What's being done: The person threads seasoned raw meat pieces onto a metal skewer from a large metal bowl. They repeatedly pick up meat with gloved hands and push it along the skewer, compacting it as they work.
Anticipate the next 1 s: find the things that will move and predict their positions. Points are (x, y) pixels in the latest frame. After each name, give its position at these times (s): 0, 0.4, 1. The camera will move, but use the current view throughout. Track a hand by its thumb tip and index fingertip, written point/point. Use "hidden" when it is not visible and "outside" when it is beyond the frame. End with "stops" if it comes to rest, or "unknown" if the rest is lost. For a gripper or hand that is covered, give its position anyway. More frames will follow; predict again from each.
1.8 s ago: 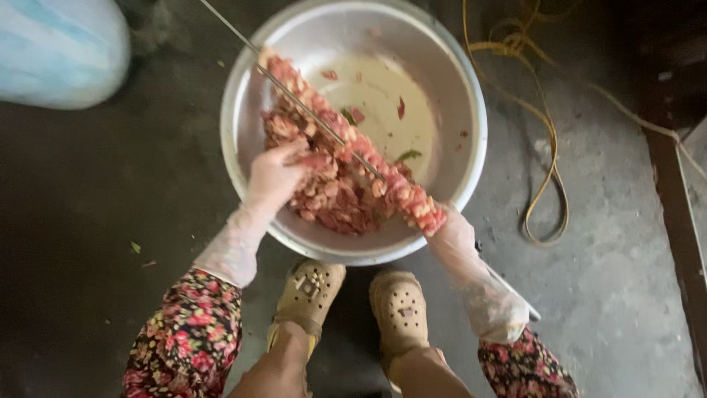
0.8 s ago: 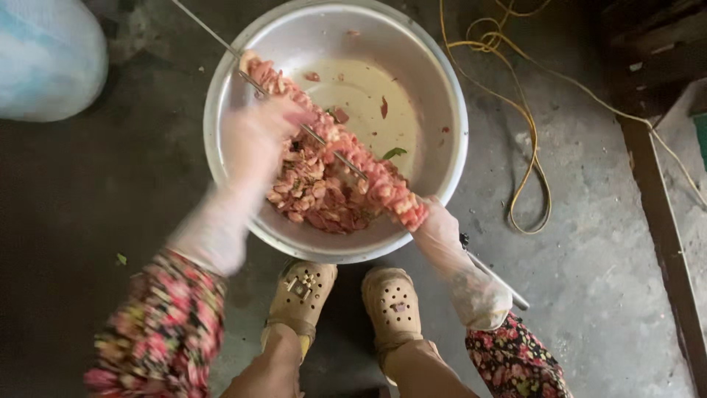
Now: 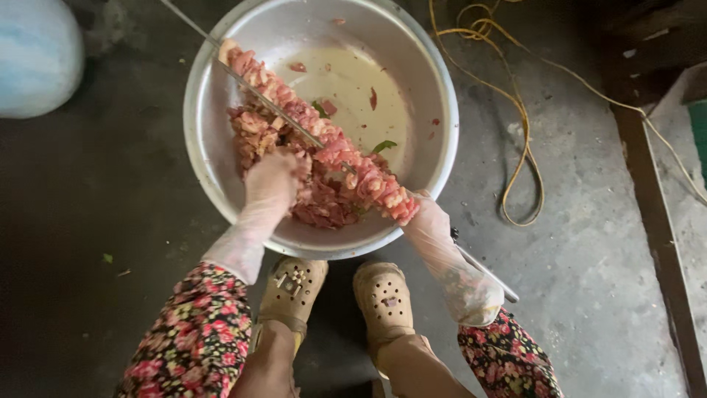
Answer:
pink raw meat piece: hidden (267, 159) (229, 100)
left hand: (298, 186)/(297, 171) (268, 159)/(271, 149) (234, 108)/(237, 93)

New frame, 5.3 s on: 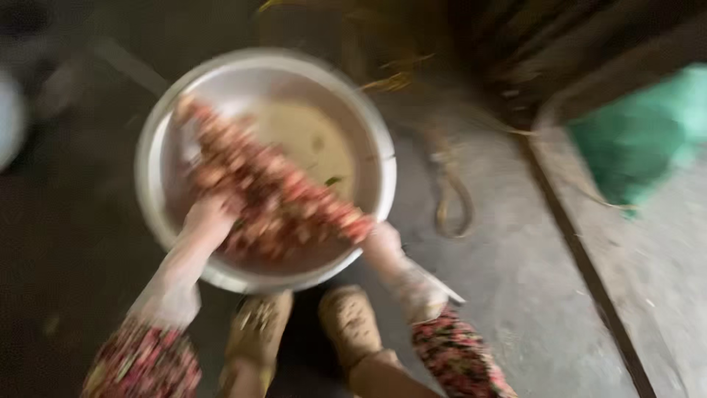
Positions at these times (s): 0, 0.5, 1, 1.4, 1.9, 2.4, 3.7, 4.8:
pink raw meat piece: hidden hidden hidden (217, 182) (180, 130) (184, 115) (192, 149) (169, 108)
left hand: (235, 208)/(235, 199) (229, 206)/(228, 201) (216, 196)/(218, 197) (221, 186)/(220, 185) (166, 118)/(176, 119) (178, 110)/(180, 100) (189, 150)/(193, 136) (168, 106)/(180, 99)

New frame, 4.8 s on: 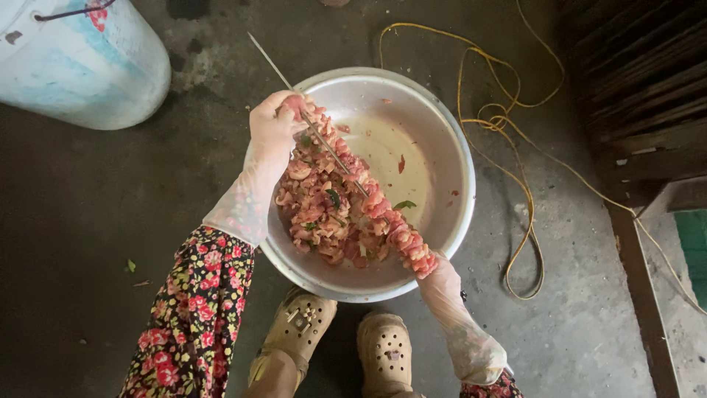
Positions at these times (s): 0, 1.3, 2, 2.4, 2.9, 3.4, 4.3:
pink raw meat piece: (293, 106) (307, 108) hidden hidden hidden hidden hidden
left hand: (293, 104)/(304, 101) (310, 115)/(322, 112) (355, 161)/(360, 161) (379, 231)/(380, 225) (397, 216)/(397, 205) (392, 191)/(395, 188) (370, 180)/(374, 187)

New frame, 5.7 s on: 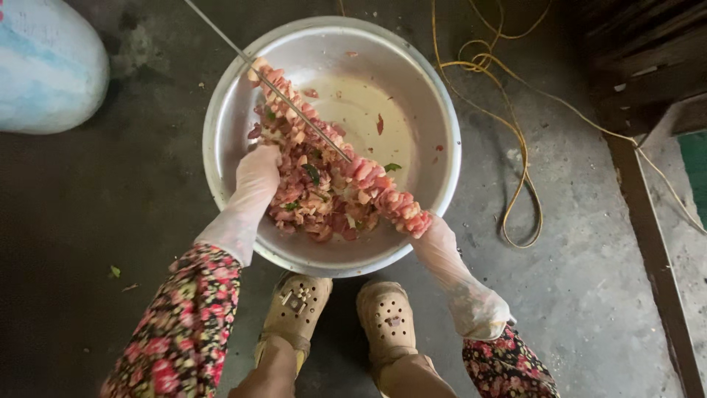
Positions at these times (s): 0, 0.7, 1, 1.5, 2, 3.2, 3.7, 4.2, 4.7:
pink raw meat piece: hidden (261, 81) (256, 64) (244, 68) hidden hidden hidden hidden hidden
left hand: (274, 157)/(277, 157) (253, 84)/(259, 77) (261, 66)/(262, 60) (241, 53)/(252, 60) (310, 108)/(317, 115) (257, 78)/(260, 73) (276, 86)/(279, 68) (304, 184)/(305, 180) (264, 122)/(270, 117)

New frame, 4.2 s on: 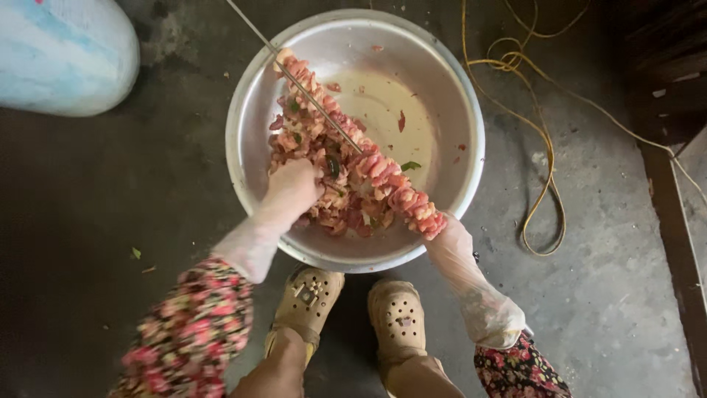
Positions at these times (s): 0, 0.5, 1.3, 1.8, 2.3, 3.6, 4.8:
pink raw meat piece: hidden (280, 114) (366, 153) hidden hidden hidden hidden
pink raw meat piece: hidden hidden hidden hidden (283, 80) (277, 61) hidden
left hand: (314, 178)/(316, 174) (276, 115)/(282, 110) (347, 159)/(363, 144) (312, 157)/(313, 156) (282, 97)/(286, 87) (276, 65)/(285, 52) (367, 172)/(371, 160)

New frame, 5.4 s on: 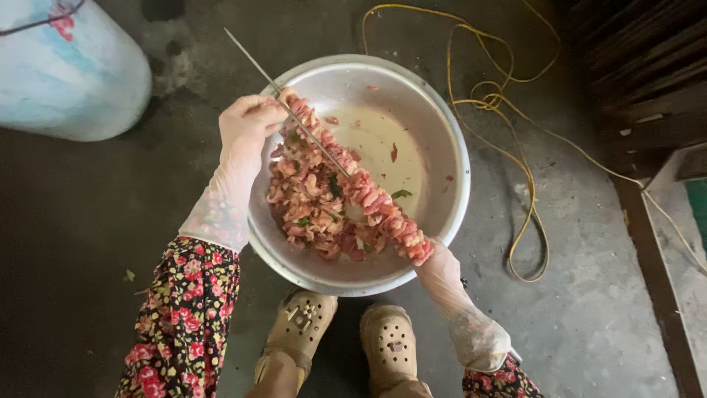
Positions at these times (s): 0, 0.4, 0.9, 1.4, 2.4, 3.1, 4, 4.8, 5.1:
pale raw meat piece: (276, 106) (282, 96) (350, 172) hidden hidden hidden hidden hidden hidden
pink raw meat piece: hidden hidden hidden (302, 178) (286, 103) (324, 157) hidden hidden hidden
pale raw meat piece: hidden hidden hidden hidden hidden hidden (299, 183) (280, 103) (278, 109)
left hand: (280, 108)/(277, 101) (283, 102)/(281, 88) (335, 189)/(345, 173) (301, 181)/(304, 177) (288, 112)/(297, 101) (318, 229)/(324, 226) (301, 180)/(303, 175) (276, 105)/(283, 95) (276, 120)/(281, 102)

